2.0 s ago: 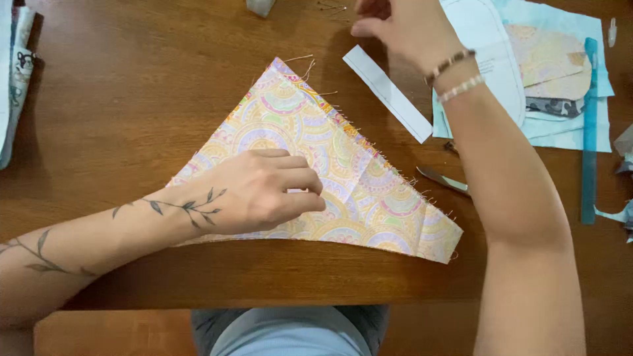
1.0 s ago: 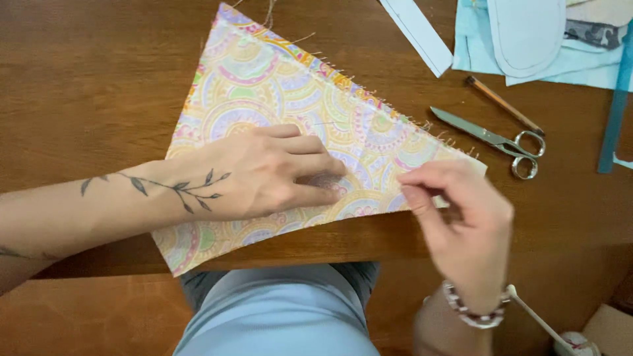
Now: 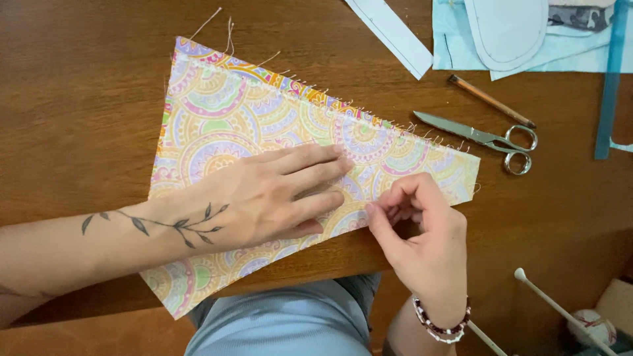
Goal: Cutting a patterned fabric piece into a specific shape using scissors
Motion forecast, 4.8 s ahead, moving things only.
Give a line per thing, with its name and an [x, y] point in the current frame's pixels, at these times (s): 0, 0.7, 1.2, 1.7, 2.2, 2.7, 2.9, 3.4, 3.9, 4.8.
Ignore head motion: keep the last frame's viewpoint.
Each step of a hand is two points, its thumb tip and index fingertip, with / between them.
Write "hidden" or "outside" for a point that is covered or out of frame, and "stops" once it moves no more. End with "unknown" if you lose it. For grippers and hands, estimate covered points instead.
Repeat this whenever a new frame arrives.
pastel patterned fabric piece: [277, 163] [275, 165] [275, 177] [281, 173] [283, 173] [261, 154] [287, 181] [300, 197] [283, 195] [263, 193]
pin with light blue head: [368, 206] [357, 201] [352, 199] [355, 199] [372, 199] stops
pin with pale head: hidden hidden hidden hidden hidden hidden hidden outside [298, 186] [287, 184]
left hand: [325, 227]/[330, 198] [322, 232]/[346, 193] [323, 240]/[347, 200] [323, 239]/[345, 205] [325, 241]/[352, 198] [308, 241]/[350, 195] [325, 238]/[363, 210] [355, 247]/[357, 226] [341, 229]/[332, 215] [320, 225]/[261, 194]
right hand: [369, 207]/[389, 209] [361, 200]/[384, 216] [358, 198]/[397, 228] [365, 199]/[398, 230] [363, 199]/[393, 190] [364, 170]/[372, 160] outside outside [308, 184]/[304, 184] [298, 183]/[300, 184]

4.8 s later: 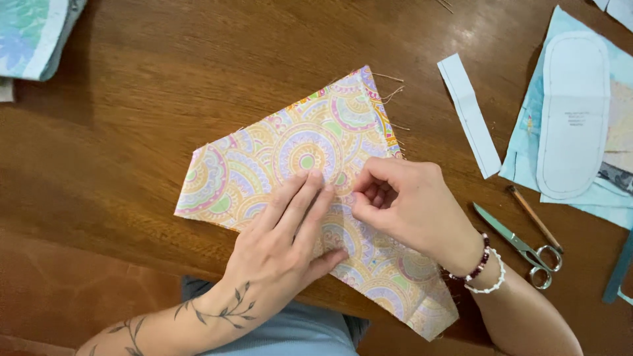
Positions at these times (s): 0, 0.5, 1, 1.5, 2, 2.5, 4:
pastel patterned fabric piece: [326, 188] [329, 190] [330, 187] [328, 183] [326, 187] [337, 191] [328, 218]
pin with pale head: [348, 195] [349, 191] [344, 190] [340, 188] [333, 190] hidden hidden
pin with dark head: [441, 1] [441, 1] [441, 1] [441, 1] [441, 1] [441, 1] [381, 171]
left hand: [350, 247]/[331, 187] [326, 225]/[341, 200] [333, 226]/[333, 194] [330, 222]/[331, 204] [329, 228]/[325, 216] [349, 255]/[347, 193] [339, 215]/[319, 217]
right hand: [357, 200]/[360, 202] [356, 195]/[358, 195] [352, 194]/[355, 196] [348, 190]/[350, 193] [337, 187]/[351, 180] [435, 59]/[446, 46] [386, 179]/[384, 173]

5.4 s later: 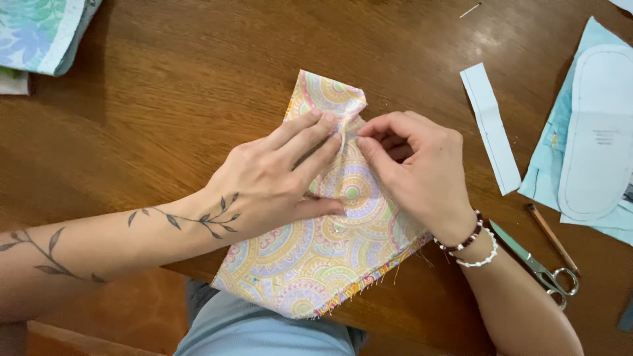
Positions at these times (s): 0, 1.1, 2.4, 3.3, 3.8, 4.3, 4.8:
pastel patterned fabric piece: [326, 213] [321, 220] [255, 216] [249, 206] [247, 203] [248, 200] [250, 198]
pin with dark head: [354, 135] [346, 137] hidden [384, 210] stops
pin with purple head: [471, 10] hidden [464, 19] [327, 164] [331, 167] [321, 165] [323, 166]
left hand: [349, 209]/[337, 135] [343, 204]/[335, 139] [345, 251]/[374, 195] [319, 230]/[311, 190] [321, 225]/[300, 173] [324, 225]/[321, 179] [309, 181]/[312, 178]
right hand: [361, 139]/[358, 137] [352, 140]/[353, 138] [463, 18]/[474, 25] [331, 168]/[334, 165] [338, 170]/[339, 172] [328, 167]/[329, 168] [333, 171]/[332, 170]

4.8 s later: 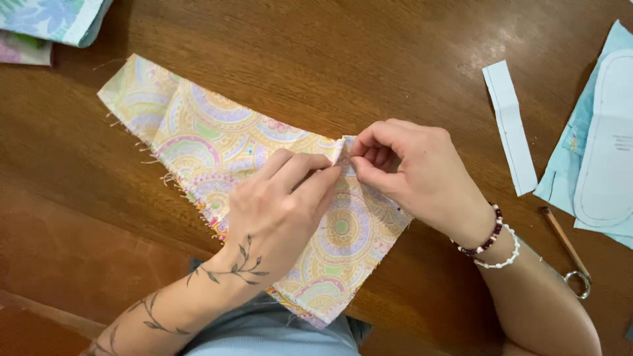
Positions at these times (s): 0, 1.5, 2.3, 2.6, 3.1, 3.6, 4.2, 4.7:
pastel patterned fabric piece: [272, 188] [254, 183] [264, 187] [294, 199] [318, 225] [395, 210] [463, 236] [448, 231]
metal scissors: [564, 278] [564, 278] [564, 278] [564, 278] [613, 303] [592, 298] [594, 299] [536, 320]
pin with purple head: [348, 158] [325, 153] [355, 152] hidden hidden hidden hidden hidden
left hand: [334, 173]/[338, 170] [307, 195]/[322, 168] [337, 207]/[324, 160] [360, 209]/[369, 143] [393, 214]/[403, 140] [466, 188]/[459, 177] [553, 220]/[564, 216] [558, 225]/[531, 227]
right hand: [357, 164]/[357, 163] [330, 150]/[331, 150] [374, 153]/[370, 153] [557, 222]/[564, 205] [615, 321]/[624, 311] [578, 331]/[591, 308] [481, 300]/[505, 286] outside/[478, 329]

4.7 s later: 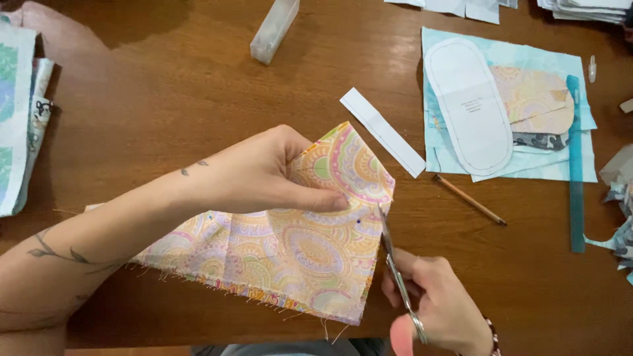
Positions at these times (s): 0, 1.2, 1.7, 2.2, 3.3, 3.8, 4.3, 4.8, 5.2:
pastel patterned fabric piece: [287, 237] [282, 244] [278, 260] [271, 261] [270, 264] [252, 280] [249, 281] [240, 276] [242, 254]
metal scissors: [398, 272] [384, 269] [380, 273] [385, 280] [396, 289] [382, 290] [382, 293] [383, 295] [390, 277]
left hand: [345, 206]/[347, 212] [343, 222]/[327, 227] [342, 242]/[299, 230] [333, 249]/[320, 249] [345, 243]/[318, 245] [344, 265]/[330, 263] [334, 268]/[321, 265] [324, 271]/[298, 258] [332, 258]/[347, 180]
right hand: [414, 336]/[400, 299] [385, 334]/[396, 308] [380, 330]/[386, 300] [380, 344]/[410, 313] [387, 352]/[417, 333] [386, 353]/[397, 323] outside/[409, 332] outside/[419, 332] [394, 340]/[429, 319]

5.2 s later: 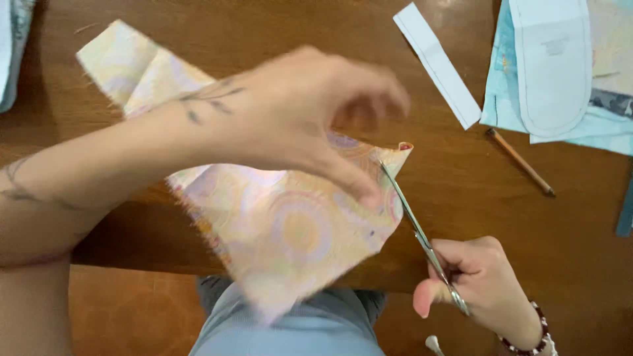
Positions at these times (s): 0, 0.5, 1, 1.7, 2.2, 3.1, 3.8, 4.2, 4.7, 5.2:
pastel patterned fabric piece: [267, 193] [267, 193] [296, 106] [311, 134] [307, 147] [280, 152] [294, 174] [286, 176] [281, 177] [273, 108]
metal scissors: [422, 239] [415, 201] [401, 223] [409, 228] [417, 226] [393, 234] [410, 241] [402, 241] [409, 237] [420, 230]
left hand: [376, 209]/[402, 118] [312, 222]/[381, 209] [287, 156]/[307, 140] [333, 195]/[314, 158] [345, 208]/[370, 183] [317, 212]/[330, 176] [330, 242]/[331, 263] [321, 241]/[335, 238] [314, 272]/[330, 229] [122, 6]/[230, 81]
right hand: [415, 303]/[453, 287] [426, 278]/[444, 263] [382, 286]/[402, 275] [406, 297]/[379, 275] [403, 303]/[381, 267] [365, 290]/[384, 285] [401, 315]/[388, 286] [387, 309]/[393, 292] [386, 290]/[400, 294] [407, 289]/[426, 278]

